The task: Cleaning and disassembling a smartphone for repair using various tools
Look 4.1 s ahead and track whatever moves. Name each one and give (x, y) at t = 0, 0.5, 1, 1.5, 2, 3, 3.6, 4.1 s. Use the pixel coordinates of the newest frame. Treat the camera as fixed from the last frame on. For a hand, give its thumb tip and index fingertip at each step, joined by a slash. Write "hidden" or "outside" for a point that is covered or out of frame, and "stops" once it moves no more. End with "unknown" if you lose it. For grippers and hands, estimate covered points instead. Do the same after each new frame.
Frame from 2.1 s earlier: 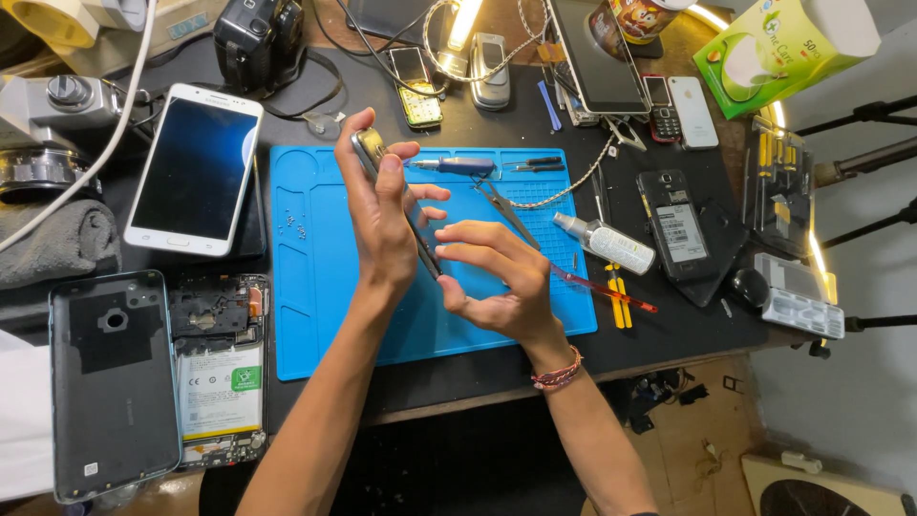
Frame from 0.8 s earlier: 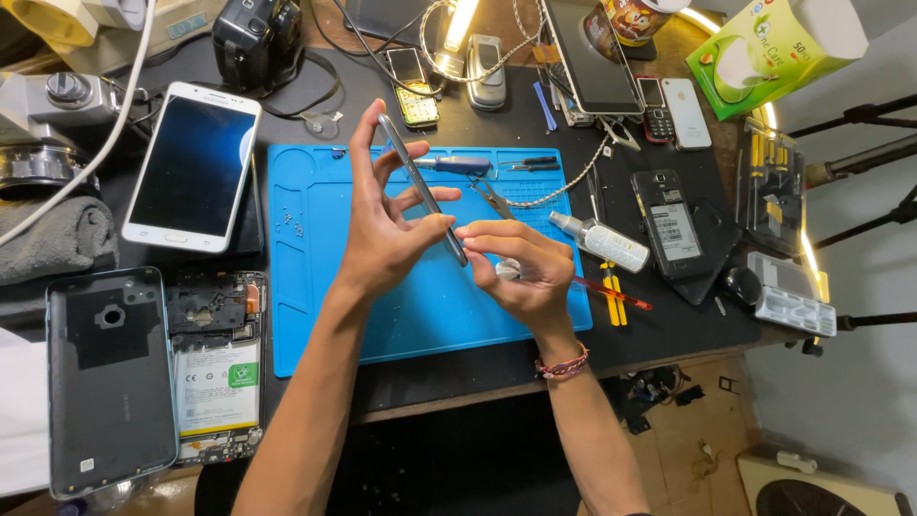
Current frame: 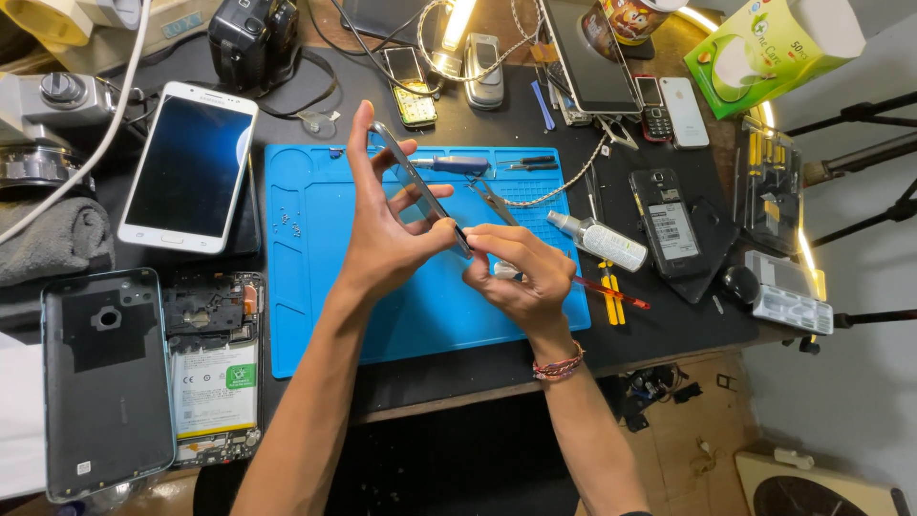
Samsung smartphone with silver frame: (423, 189) (410, 197) (408, 210) (410, 209) (424, 213) (437, 217) (454, 213) (432, 219)
phone back cover: (427, 188) (415, 193) (442, 165) (505, 174) (496, 167) stops
Samsung battery: hidden hidden (422, 228) (412, 234) (425, 238) (437, 246) stops
left hand: (447, 227)/(361, 110) (449, 231)/(352, 120) (436, 216)/(376, 119) (365, 151)/(415, 115) (377, 157)/(433, 124) (420, 191)/(450, 135) (450, 201)/(436, 137) (401, 191)/(435, 135)
right hand: (479, 242)/(467, 242) (469, 244)/(465, 235) (499, 227)/(485, 220) (536, 206)/(536, 191) (494, 234)/(492, 211) (487, 237)/(479, 219) (482, 243)/(474, 219) (472, 254)/(471, 229)

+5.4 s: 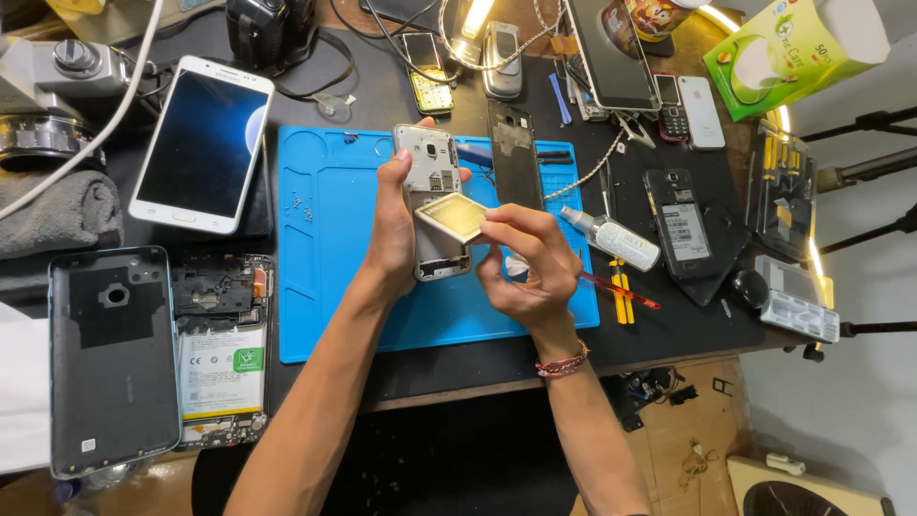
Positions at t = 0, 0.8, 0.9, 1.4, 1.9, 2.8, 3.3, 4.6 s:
Samsung smartphone with silver frame: (431, 201) (430, 198) (429, 198) (435, 198) (469, 202) (441, 194) (437, 195) (435, 201)
Samsung battery: (454, 218) (447, 235) (443, 231) (447, 224) (463, 234) (447, 226) stops
left hand: (401, 148)/(433, 121) (388, 148)/(424, 114) (389, 149)/(423, 116) (405, 156)/(429, 116) (479, 193)/(492, 127) (433, 165)/(454, 112) (416, 161)/(439, 110) (414, 162)/(429, 113)
right hand: (488, 229)/(483, 226) (468, 254)/(465, 258) (458, 255)/(453, 255) (458, 249)/(451, 243) (448, 261)/(468, 239) (447, 247)/(463, 228) (447, 258)/(461, 227) (466, 252)/(468, 241)

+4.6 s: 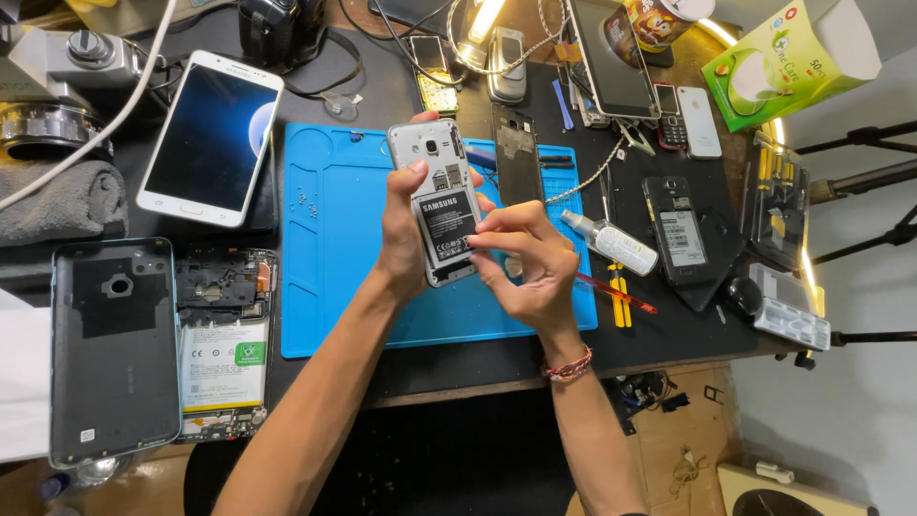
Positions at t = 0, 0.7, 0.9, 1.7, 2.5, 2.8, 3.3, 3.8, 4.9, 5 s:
Samsung smartphone with silver frame: (437, 201) (453, 205) (460, 201) (464, 185) (456, 181) (458, 182) (459, 186) (506, 142) stops
phone back cover: (517, 156) (517, 156) (517, 156) (517, 156) (532, 147) stops
Samsung battery: (449, 226) (462, 229) (476, 220) hidden hidden hidden hidden hidden hidden hidden
braided charging cable: (593, 178) (593, 178) (593, 178) (593, 178) (614, 166) (611, 163) (613, 160) (627, 161) (618, 164) (616, 163)
left hand: (418, 161)/(433, 114) (425, 163)/(447, 123) (432, 168)/(432, 126) (447, 160)/(414, 139) (456, 165)/(407, 140) (459, 163)/(407, 139) (462, 164)/(412, 137) (512, 107)/(448, 107) (534, 127)/(435, 95) (534, 127)/(434, 97)
right hand: (467, 250)/(470, 239) (526, 204)/(531, 199) (563, 216)/(555, 207) (544, 216)/(547, 186) (569, 194)/(558, 177) (581, 193)/(579, 174) (622, 188)/(626, 166) (597, 185)/(600, 172) (562, 189)/(561, 193) (561, 188)/(563, 191)

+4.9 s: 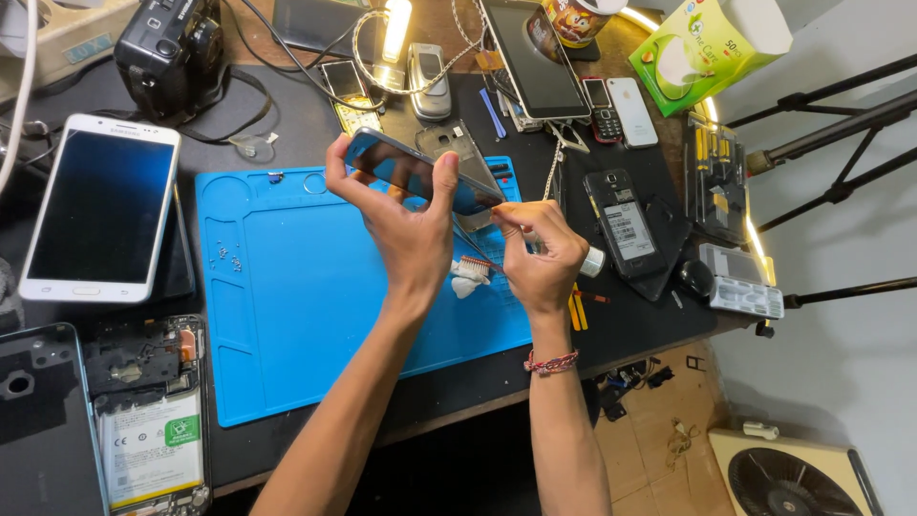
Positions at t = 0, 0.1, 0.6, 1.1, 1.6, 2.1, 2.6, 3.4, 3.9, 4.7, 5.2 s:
Samsung smartphone with silver frame: (424, 173) (422, 173) (404, 170) (429, 180) (429, 183) (452, 152) (447, 153) (422, 176) (424, 178) (427, 177) (458, 162)
left hand: (451, 153)/(344, 132) (451, 153)/(344, 134) (402, 141)/(331, 145) (443, 157)/(351, 141) (453, 165)/(350, 141) (464, 173)/(374, 106) (448, 184)/(361, 109) (451, 173)/(358, 123) (389, 167)/(362, 124) (452, 202)/(366, 127) (452, 201)/(389, 118)
right hand: (493, 209)/(493, 214) (493, 208)/(494, 211) (504, 204)/(505, 194) (499, 210)/(497, 204) (495, 209)/(491, 209) (509, 200)/(504, 193) (508, 203)/(507, 188) (493, 209)/(484, 216) (494, 210)/(487, 215) (497, 210)/(493, 208) (516, 201)/(521, 195)

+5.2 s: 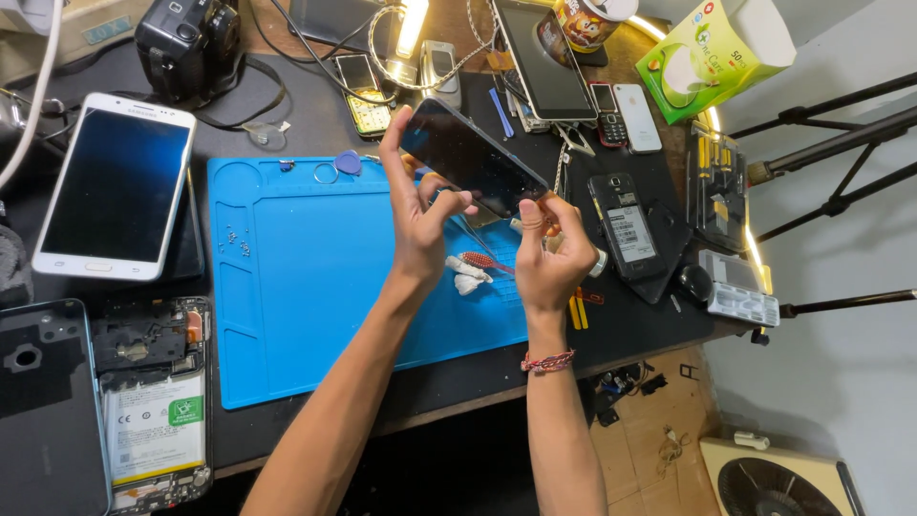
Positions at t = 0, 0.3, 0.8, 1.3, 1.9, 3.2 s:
Samsung smartphone with silver frame: (471, 159) (473, 165) (483, 171) (453, 184) (450, 183) (464, 165)
left hand: (464, 196)/(405, 113) (422, 160)/(412, 118) (409, 155)/(443, 155) (367, 152)/(428, 126) (398, 159)/(426, 119) (510, 209)/(445, 105)
right hand: (527, 199)/(531, 194) (531, 200)/(534, 196) (542, 205)/(541, 201) (518, 210)/(517, 206) (515, 210)/(513, 203) (489, 185)/(489, 175)

